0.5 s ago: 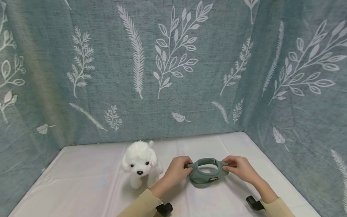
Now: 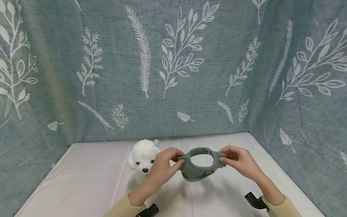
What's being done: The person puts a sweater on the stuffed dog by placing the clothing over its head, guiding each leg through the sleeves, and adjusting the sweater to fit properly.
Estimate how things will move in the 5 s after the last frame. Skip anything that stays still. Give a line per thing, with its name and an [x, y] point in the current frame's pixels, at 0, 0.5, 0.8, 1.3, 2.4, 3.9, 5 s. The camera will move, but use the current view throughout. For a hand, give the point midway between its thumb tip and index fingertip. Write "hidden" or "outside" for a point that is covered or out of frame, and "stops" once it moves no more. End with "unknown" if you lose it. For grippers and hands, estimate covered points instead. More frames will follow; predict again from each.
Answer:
small green sweater: [201, 165] [169, 149] [151, 143] [144, 148] [144, 151] [146, 160] [146, 162]
left hand: [178, 157] [143, 138] [127, 132] [122, 137] [121, 156] [123, 170] [132, 168]
right hand: [210, 155] [182, 138] [164, 132] [155, 136] [159, 154] [156, 166] [157, 167]

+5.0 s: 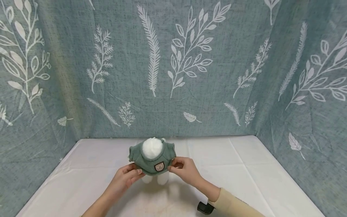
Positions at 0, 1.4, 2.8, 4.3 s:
left hand: [138, 166] [137, 168] [143, 149] [145, 146]
right hand: [162, 166] [164, 169] [155, 148] [160, 150]

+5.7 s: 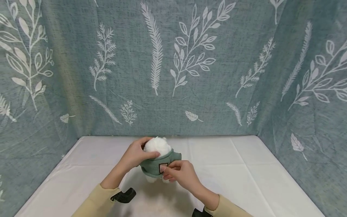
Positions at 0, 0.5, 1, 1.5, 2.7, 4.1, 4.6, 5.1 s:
small green sweater: [158, 165] [160, 164] [159, 163] [161, 167] [159, 171] [160, 173] [157, 173] [157, 172]
left hand: [152, 145] [153, 147] [152, 146] [153, 146] [153, 147] [154, 147] [145, 146] [140, 158]
right hand: [157, 167] [158, 169] [156, 165] [160, 174] [172, 156] [165, 148] [153, 146] [154, 146]

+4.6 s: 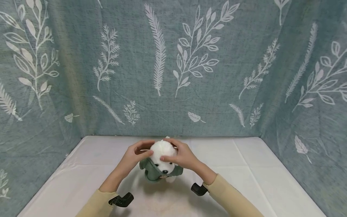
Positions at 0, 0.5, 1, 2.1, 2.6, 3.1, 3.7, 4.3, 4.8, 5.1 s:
white stuffed dog: [163, 160] [164, 160] [164, 161] [162, 160] [162, 160] [162, 160] [162, 160] [164, 160] [173, 165] [171, 163]
small green sweater: [159, 173] [159, 172] [163, 176] [163, 173] [162, 173] [162, 172] [162, 172] [163, 173] [173, 173] [171, 169]
left hand: [148, 146] [143, 158] [144, 166] [141, 162] [142, 158] [141, 160] [140, 147] [150, 148] [154, 145] [150, 142]
right hand: [155, 147] [156, 147] [157, 148] [174, 159] [171, 153] [172, 155] [176, 147] [167, 154] [171, 150] [169, 151]

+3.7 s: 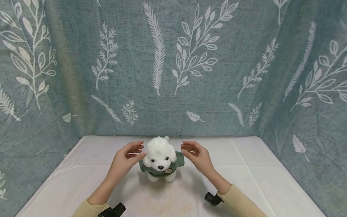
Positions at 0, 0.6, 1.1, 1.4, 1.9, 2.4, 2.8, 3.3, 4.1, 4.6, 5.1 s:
white stuffed dog: [161, 160] [163, 160] [172, 164] [170, 163] [165, 163] [167, 166] stops
small green sweater: [162, 172] [162, 173] [172, 172] [170, 168] [165, 164] [164, 162] [164, 161] [165, 161] [164, 162] [167, 165] [167, 165]
left hand: [140, 146] [150, 147] [153, 145] [149, 142] [150, 145] [150, 150] [150, 150] [150, 152] stops
right hand: [175, 146] [167, 154] [170, 150] [168, 150] [166, 153] [166, 152] [172, 151] [170, 158] [169, 156] [174, 166] [174, 166]

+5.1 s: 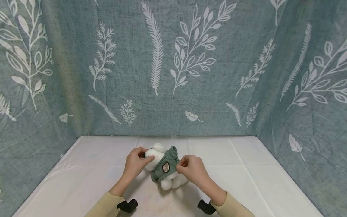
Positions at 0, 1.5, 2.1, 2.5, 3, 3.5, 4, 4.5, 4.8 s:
left hand: [146, 153] [151, 159] [161, 167] [160, 177] [160, 168] [159, 163] stops
right hand: [172, 166] [171, 165] [169, 161] [170, 167] [171, 164] [165, 147] [170, 155] [170, 159] [171, 159]

